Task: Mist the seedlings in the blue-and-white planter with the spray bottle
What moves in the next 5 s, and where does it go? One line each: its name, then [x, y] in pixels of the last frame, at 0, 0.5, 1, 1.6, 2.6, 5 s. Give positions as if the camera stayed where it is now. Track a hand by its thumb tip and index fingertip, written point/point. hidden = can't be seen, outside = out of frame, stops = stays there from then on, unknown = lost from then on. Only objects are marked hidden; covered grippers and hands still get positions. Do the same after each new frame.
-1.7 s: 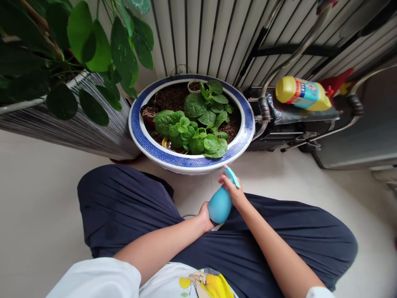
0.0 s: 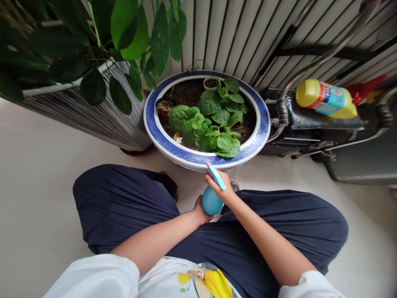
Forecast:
light blue spray bottle: [213, 196] [206, 199] [213, 203] [221, 205] [224, 203] [188, 189]
left hand: [206, 192]/[216, 192] [203, 193]/[212, 197] [207, 200]/[217, 202] [215, 202]/[225, 204] [217, 201]/[225, 202] unknown
right hand: [207, 176]/[208, 180] [197, 179]/[199, 181] [210, 181]/[210, 186] [219, 183]/[217, 185] [225, 179]/[222, 181] [180, 170]/[180, 173]

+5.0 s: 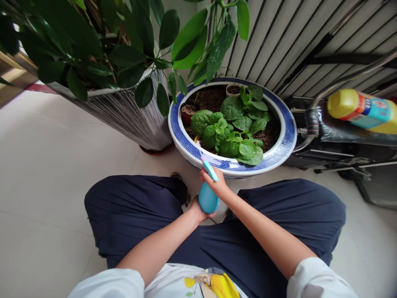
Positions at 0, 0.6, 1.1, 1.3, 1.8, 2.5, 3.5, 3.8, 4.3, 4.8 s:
light blue spray bottle: [208, 192] [214, 175] [214, 193] [206, 198] [188, 187] [188, 181] [178, 164] [176, 162] [180, 160] [184, 161]
right hand: [202, 172]/[201, 175] [211, 196]/[220, 166] [210, 210]/[216, 181] [202, 215]/[208, 185] [189, 207]/[195, 178] [187, 196]/[192, 179] [178, 176]/[185, 165] [177, 173]/[184, 163] [180, 173]/[187, 162] [183, 174]/[189, 162]

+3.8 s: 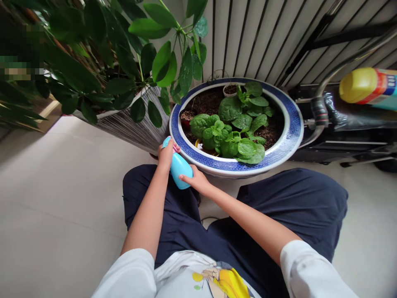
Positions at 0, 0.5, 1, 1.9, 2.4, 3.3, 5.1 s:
light blue spray bottle: [177, 166] [181, 165] [184, 165] [196, 175] [199, 181] [203, 178] [208, 181]
left hand: [173, 139]/[172, 136] [178, 138]/[180, 140] [184, 139]/[185, 141] [204, 145]/[206, 144] [218, 155]/[218, 157] [221, 155]/[221, 155] [217, 156]/[219, 154]
right hand: [178, 177]/[186, 167] [181, 177]/[188, 166] [183, 178]/[191, 166] [192, 191]/[202, 178] [192, 194]/[202, 185] [197, 191]/[205, 182] [205, 196]/[211, 182]

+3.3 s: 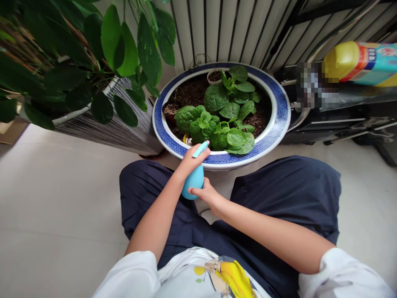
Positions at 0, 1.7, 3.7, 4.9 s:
light blue spray bottle: [194, 175] [199, 177] hidden [210, 154]
right hand: [189, 189]/[197, 179] [199, 193]/[204, 177] [221, 163]/[218, 164] [202, 165]/[213, 127]

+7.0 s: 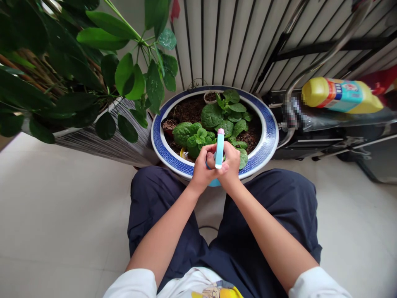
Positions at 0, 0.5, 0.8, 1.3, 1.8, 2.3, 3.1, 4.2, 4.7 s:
left hand: [229, 167]/[218, 146] [217, 175]/[213, 135] [220, 173]/[217, 136] [225, 170]/[221, 143] [225, 164]/[219, 148] [226, 165]/[219, 142] [226, 165]/[218, 141] [228, 165]/[218, 147] [225, 173]/[216, 136]
right hand: [213, 152]/[214, 152] [208, 152]/[213, 142] [211, 151]/[214, 146] [211, 152]/[214, 149] [213, 151]/[214, 152] [210, 151]/[213, 146] [210, 152]/[213, 144] [212, 151]/[214, 151] [206, 156]/[213, 141]

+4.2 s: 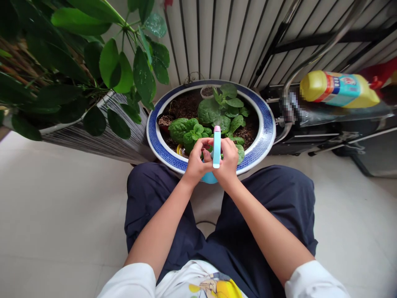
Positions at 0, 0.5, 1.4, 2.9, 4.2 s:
light blue spray bottle: [214, 161] [213, 161] [212, 162] [217, 119] [215, 135]
left hand: [224, 161]/[214, 143] [220, 169]/[212, 132] [212, 187]/[210, 157] [185, 133]/[213, 133] [200, 144]/[216, 142]
right hand: [208, 147]/[210, 146] [201, 152]/[209, 136] [209, 188]/[210, 152] [225, 107]/[217, 95] [206, 122]/[222, 96]

